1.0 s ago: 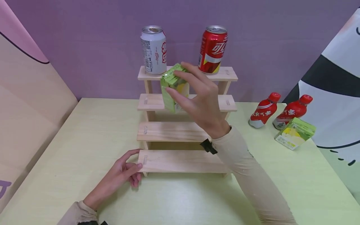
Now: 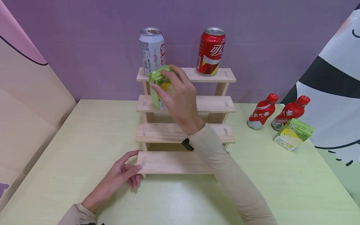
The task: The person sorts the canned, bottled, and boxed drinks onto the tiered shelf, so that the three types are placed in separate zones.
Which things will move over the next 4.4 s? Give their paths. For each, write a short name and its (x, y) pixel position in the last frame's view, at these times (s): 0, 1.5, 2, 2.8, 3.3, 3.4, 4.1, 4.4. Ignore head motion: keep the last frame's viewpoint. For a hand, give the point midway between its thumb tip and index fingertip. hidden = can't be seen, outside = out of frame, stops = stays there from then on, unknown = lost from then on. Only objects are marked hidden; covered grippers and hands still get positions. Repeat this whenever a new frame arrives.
right hand: (164, 81) (195, 93) (209, 109) (247, 129) (270, 129) (275, 129) (299, 131) (304, 133)

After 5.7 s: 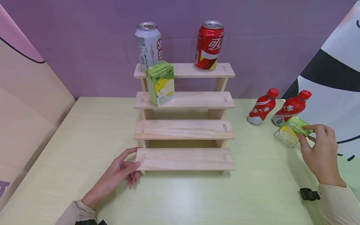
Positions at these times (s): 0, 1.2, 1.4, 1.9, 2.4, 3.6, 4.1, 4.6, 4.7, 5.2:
green pear juice box: (293, 131) (288, 129) (283, 127) (272, 120) (268, 113) (254, 92) (243, 85) (228, 83) (226, 82) (217, 83)
right hand: (304, 131) (298, 126) (295, 125) (285, 120) (283, 115) (272, 92) (258, 84) (243, 78) (241, 77) (230, 76)

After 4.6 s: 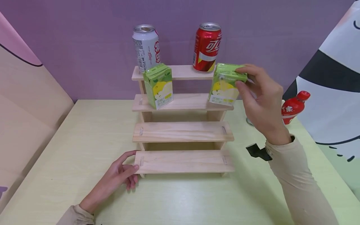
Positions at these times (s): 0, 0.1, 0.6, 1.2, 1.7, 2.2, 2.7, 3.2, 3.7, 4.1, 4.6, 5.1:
green pear juice box: (227, 84) (224, 84) (215, 85) stops
right hand: (241, 80) (239, 79) (228, 78) (226, 80) (229, 82) (237, 89) (248, 95) (254, 95) (264, 94) (266, 97) (267, 101) (267, 101)

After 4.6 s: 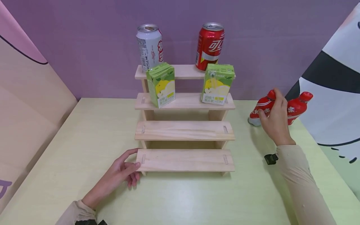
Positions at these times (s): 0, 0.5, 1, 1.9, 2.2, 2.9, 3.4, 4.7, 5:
small red bottle: (263, 108) (263, 108) (263, 108) (262, 105) (261, 103) (261, 99) (265, 99) (253, 103) (242, 103)
right hand: (269, 101) (269, 101) (269, 101) (267, 99) (266, 97) (268, 94) (271, 95) (262, 101) (250, 101)

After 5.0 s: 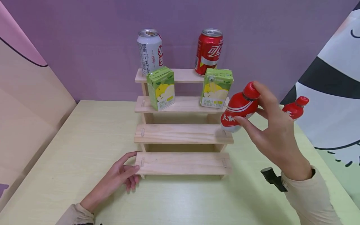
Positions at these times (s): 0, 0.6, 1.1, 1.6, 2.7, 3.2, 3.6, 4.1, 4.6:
small red bottle: (240, 108) (211, 110) (186, 110) (172, 111) (164, 114) stops
right hand: (248, 104) (219, 108) (192, 108) (177, 106) (168, 109) (169, 108) (175, 110) (206, 106) (253, 91)

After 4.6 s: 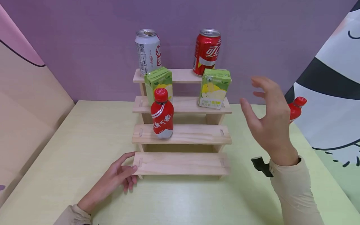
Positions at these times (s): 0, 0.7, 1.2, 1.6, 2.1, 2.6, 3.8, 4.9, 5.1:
small red bottle: (293, 111) (293, 111) (293, 111) (293, 111) (285, 116) (285, 114) (278, 108) (276, 109) (273, 109)
right hand: (250, 91) (275, 86) (294, 86) (296, 94) (292, 101) (291, 102) (284, 95) (278, 98) (277, 99)

